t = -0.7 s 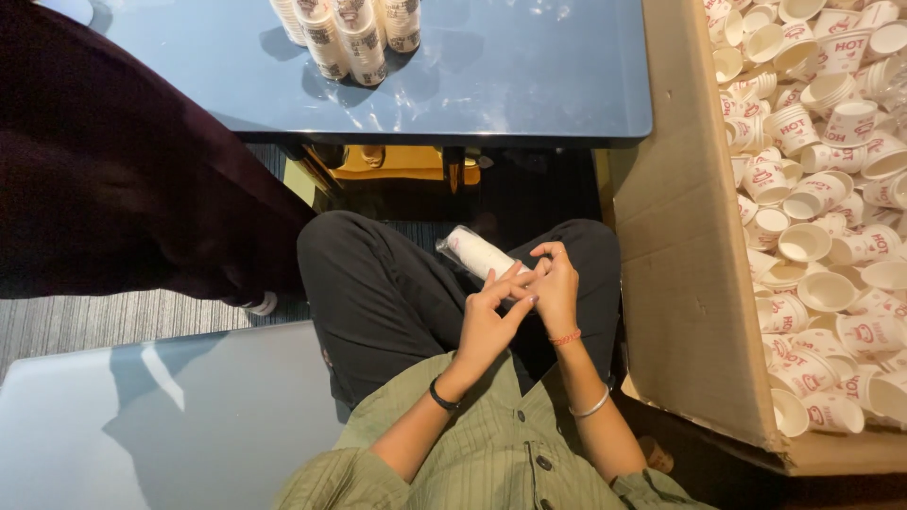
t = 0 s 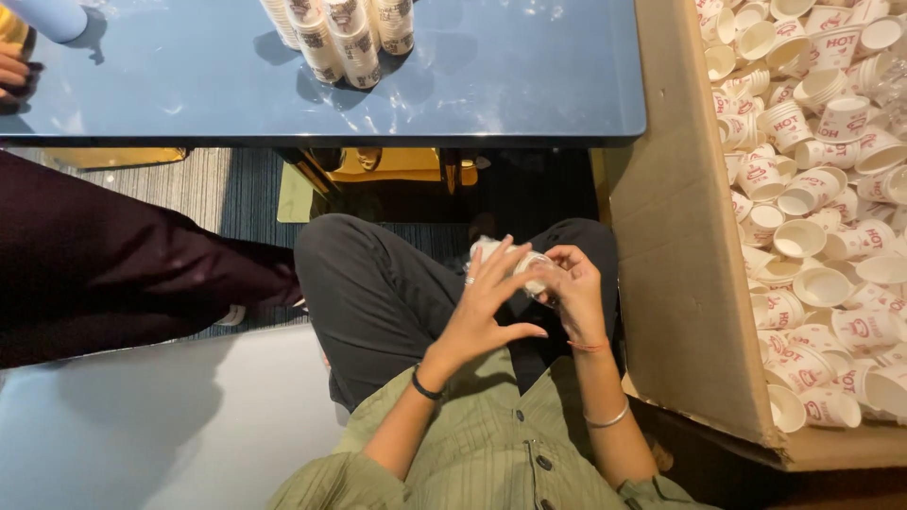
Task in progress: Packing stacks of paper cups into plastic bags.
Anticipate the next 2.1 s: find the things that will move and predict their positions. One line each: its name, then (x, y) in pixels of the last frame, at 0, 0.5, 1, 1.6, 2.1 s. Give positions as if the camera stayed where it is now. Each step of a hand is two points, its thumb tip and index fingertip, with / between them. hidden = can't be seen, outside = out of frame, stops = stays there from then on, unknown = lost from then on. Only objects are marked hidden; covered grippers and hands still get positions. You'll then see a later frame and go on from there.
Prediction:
stack of paper cups in a clear plastic bag: (510, 266) (522, 306) (515, 341) (515, 305) (282, 101)
left hand: (545, 333)/(540, 270) (533, 329)/(522, 269) (535, 345)/(525, 296) (515, 326)/(518, 266) (322, 120)/(265, 105)
right hand: (543, 263)/(548, 256) (552, 302)/(547, 279) (531, 304)/(546, 295) (554, 268)/(548, 257) (511, 276)/(495, 269)

